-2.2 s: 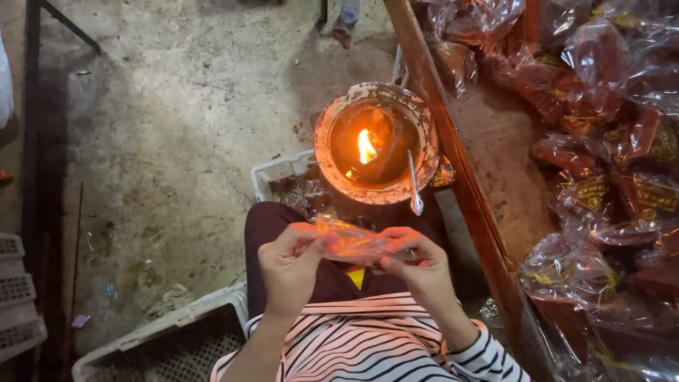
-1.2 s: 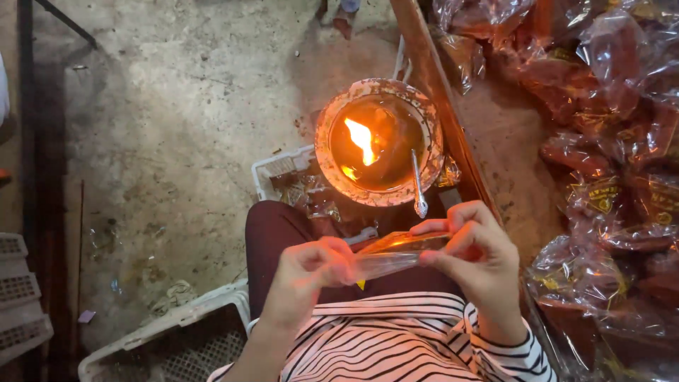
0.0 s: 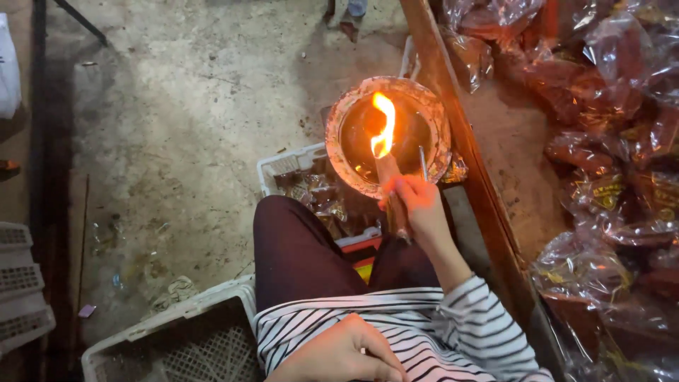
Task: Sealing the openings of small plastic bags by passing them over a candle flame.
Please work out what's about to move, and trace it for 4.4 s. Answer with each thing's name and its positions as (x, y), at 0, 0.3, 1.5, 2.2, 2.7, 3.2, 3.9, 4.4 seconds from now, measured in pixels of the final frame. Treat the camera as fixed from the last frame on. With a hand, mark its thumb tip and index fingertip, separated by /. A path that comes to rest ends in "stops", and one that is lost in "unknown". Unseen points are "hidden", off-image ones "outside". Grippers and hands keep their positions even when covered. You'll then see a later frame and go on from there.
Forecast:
small clear plastic bag with brown contents: (393, 193) (389, 190) (374, 257) hidden hidden hidden hidden hidden
small clear plastic bag with brown contents: (579, 153) (579, 153) (579, 153) (577, 155) (509, 176) (407, 240) (392, 239) (365, 224)
left hand: (400, 381)/(407, 376) (414, 369)/(422, 365) (349, 239)/(378, 223) (314, 249)/(329, 251) (373, 250)/(374, 221) (329, 211)/(332, 220) (343, 243)/(337, 249) (371, 239)/(356, 208)
right hand: (396, 179)/(388, 194) (389, 167)/(386, 180) (404, 214)/(407, 200) (555, 175)/(590, 158) (512, 213)/(520, 188) (450, 243)/(442, 221) (434, 246)/(422, 234) (396, 277)/(396, 251)

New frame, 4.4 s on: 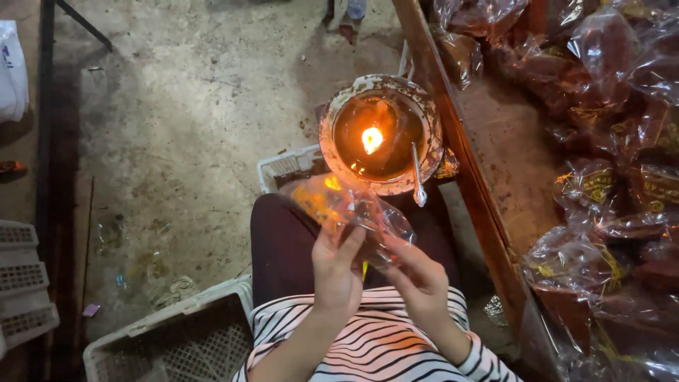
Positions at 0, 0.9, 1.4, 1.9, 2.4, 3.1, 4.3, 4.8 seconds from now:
small clear plastic bag with brown contents: (355, 214) (366, 254) (436, 246) (380, 242) (367, 222) (375, 238) (388, 269) (383, 182)
left hand: (361, 229)/(348, 200) (414, 289)/(418, 266) (379, 320)/(352, 271) (373, 240)/(367, 241) (375, 273)/(325, 208) (352, 234)/(342, 233) (398, 296)/(414, 281) (415, 338)/(412, 339)
right hand: (388, 268)/(387, 242) (392, 296)/(377, 262) (391, 273)/(409, 283) (387, 283)/(407, 213) (391, 252)/(393, 218) (418, 237)/(422, 247) (383, 275)/(371, 232) (385, 177)/(383, 185)

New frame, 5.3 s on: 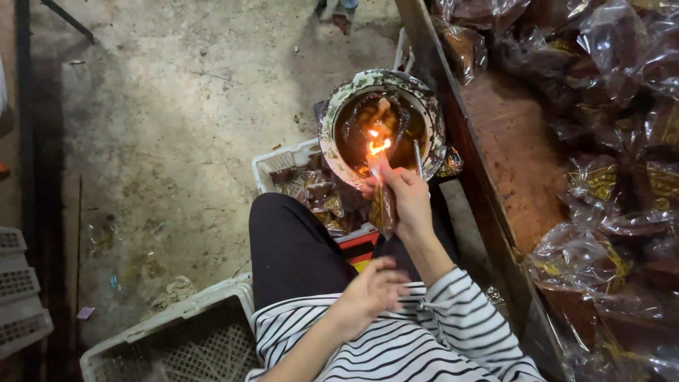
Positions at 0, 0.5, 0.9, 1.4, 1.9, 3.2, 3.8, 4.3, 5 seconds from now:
small clear plastic bag with brown contents: (382, 193) (364, 220) (356, 251) hidden hidden hidden hidden hidden hidden
small clear plastic bag with brown contents: (658, 185) (658, 185) (658, 185) (562, 208) (465, 232) (401, 251) (387, 262) (378, 220) (378, 196)
left hand: (396, 296)/(393, 265) (348, 227)/(376, 202) (314, 229)/(375, 232) (305, 236)/(326, 229) (420, 268)/(409, 223) (369, 267)/(363, 267) (395, 319)/(400, 309) (399, 297)/(407, 307) (375, 236)/(394, 239)
right hand: (382, 166)/(383, 182) (375, 227)/(394, 248) (550, 179)/(573, 167) unknown

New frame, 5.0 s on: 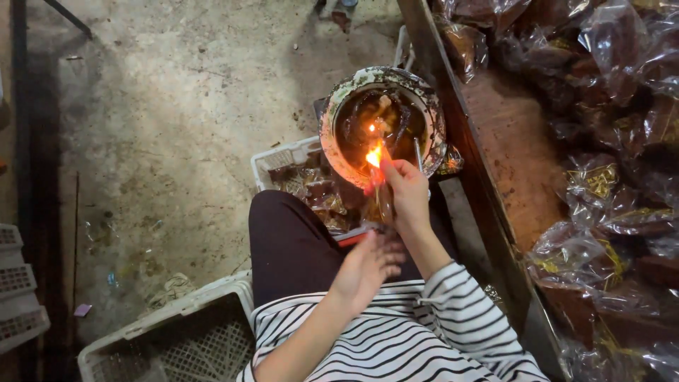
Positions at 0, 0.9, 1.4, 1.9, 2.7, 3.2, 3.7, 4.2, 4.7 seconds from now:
small clear plastic bag with brown contents: (380, 193) (369, 266) hidden hidden hidden hidden hidden hidden hidden
small clear plastic bag with brown contents: (578, 257) (578, 257) (571, 258) (607, 249) (404, 241) (405, 276) (360, 253) (384, 231) (398, 219)
left hand: (376, 233)/(395, 237) (331, 235)/(370, 224) (291, 217)/(296, 209) (330, 236)/(341, 246) (364, 224)/(361, 239) (411, 287)/(390, 292) (372, 264)/(358, 292) (375, 249)/(336, 220) (387, 260)/(363, 232)
right hand: (382, 162)/(382, 176) (434, 208)/(433, 207) (562, 256)/(573, 233) (648, 211)/(658, 200) (415, 240)/(404, 242) (433, 238)/(408, 234) (387, 267)/(382, 253) (424, 255)/(415, 240) (432, 215)/(436, 202)

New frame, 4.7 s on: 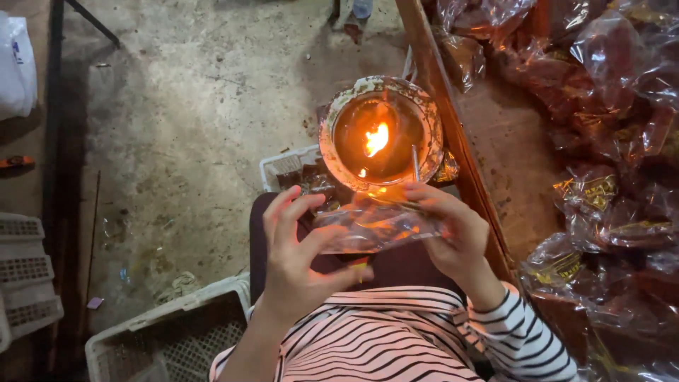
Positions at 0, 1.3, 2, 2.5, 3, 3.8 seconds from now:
small clear plastic bag with brown contents: (377, 223) (371, 211) (368, 221) (370, 217) (390, 262) (367, 192)
left hand: (366, 263)/(345, 235) (339, 215)/(315, 236) (335, 226)/(344, 197) (342, 229)/(340, 230) (390, 321)/(395, 308) (404, 273)/(410, 288)
right hand: (415, 221)/(419, 208) (431, 200)/(401, 209) (411, 204)/(387, 209) (407, 227)/(414, 228) (409, 221)/(387, 211) (367, 172)/(361, 179)

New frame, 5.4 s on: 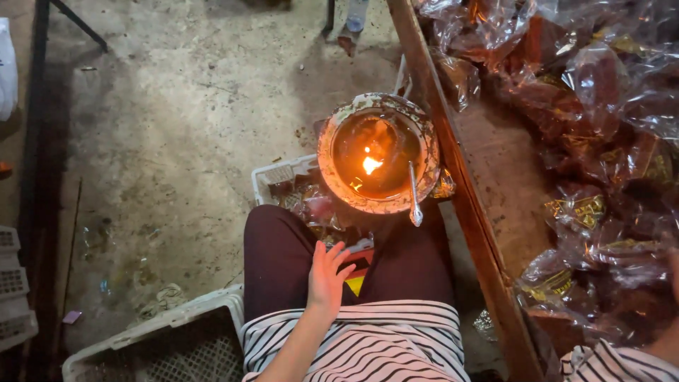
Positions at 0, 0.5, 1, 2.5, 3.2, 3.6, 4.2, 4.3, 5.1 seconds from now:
small clear plastic bag with brown contents: hidden (514, 223) (364, 259) (383, 278) (391, 269) (376, 297) (376, 209) (375, 206) (353, 257)
left hand: (317, 245)/(335, 240) (395, 285)/(391, 247) (341, 250)/(328, 254) (345, 276)/(334, 290) (368, 312)/(362, 290) (390, 320)/(395, 323) (399, 338)/(402, 347) (398, 325)/(404, 335) (320, 267)/(357, 228)

